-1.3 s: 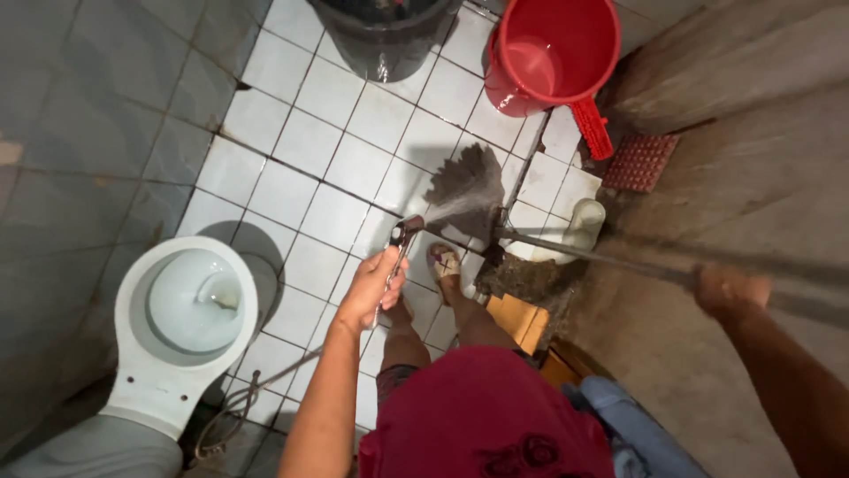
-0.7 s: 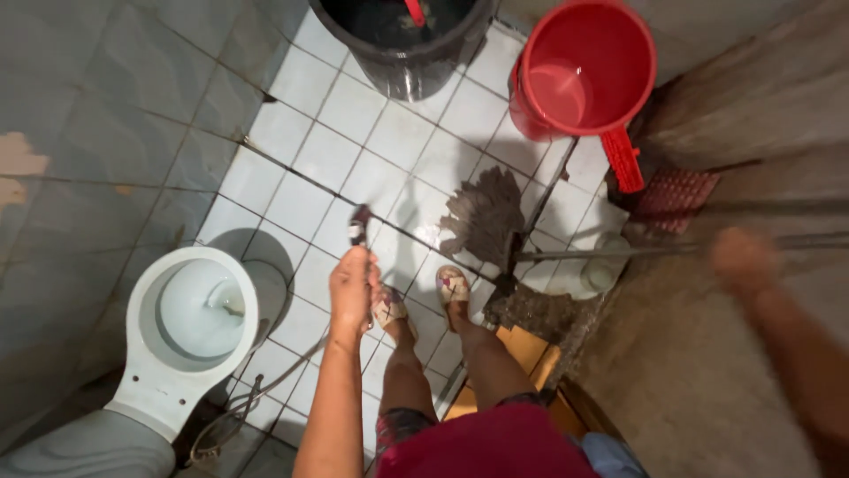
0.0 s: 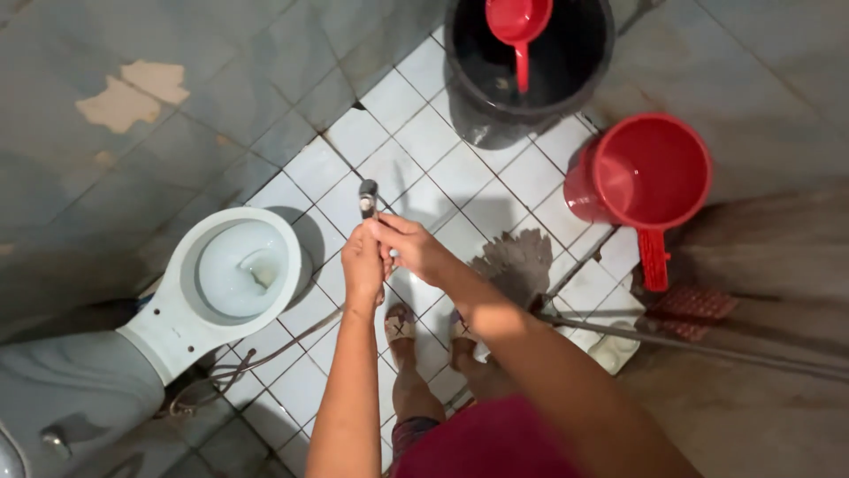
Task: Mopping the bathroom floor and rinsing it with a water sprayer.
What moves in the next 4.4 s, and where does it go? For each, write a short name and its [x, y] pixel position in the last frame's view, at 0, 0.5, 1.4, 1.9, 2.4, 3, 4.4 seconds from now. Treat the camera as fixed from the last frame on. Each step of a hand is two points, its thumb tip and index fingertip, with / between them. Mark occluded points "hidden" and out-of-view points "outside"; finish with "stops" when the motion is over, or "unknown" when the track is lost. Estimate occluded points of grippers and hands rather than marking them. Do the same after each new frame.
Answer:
chrome handheld water sprayer with hose: [367, 206] [350, 222] [324, 240] [227, 235] [385, 274] [353, 240] [367, 249]
left hand: [369, 221]/[385, 236] [340, 239]/[358, 260] [327, 265]/[328, 253] [244, 259]/[235, 246] [378, 304]/[390, 313] [363, 280]/[365, 285] [367, 260]/[369, 258]
right hand: [377, 225]/[363, 225] [337, 230]/[342, 254] [327, 254]/[315, 253] [236, 240]/[234, 250] [374, 288]/[376, 293] [340, 256]/[348, 255] [377, 271]/[386, 274]

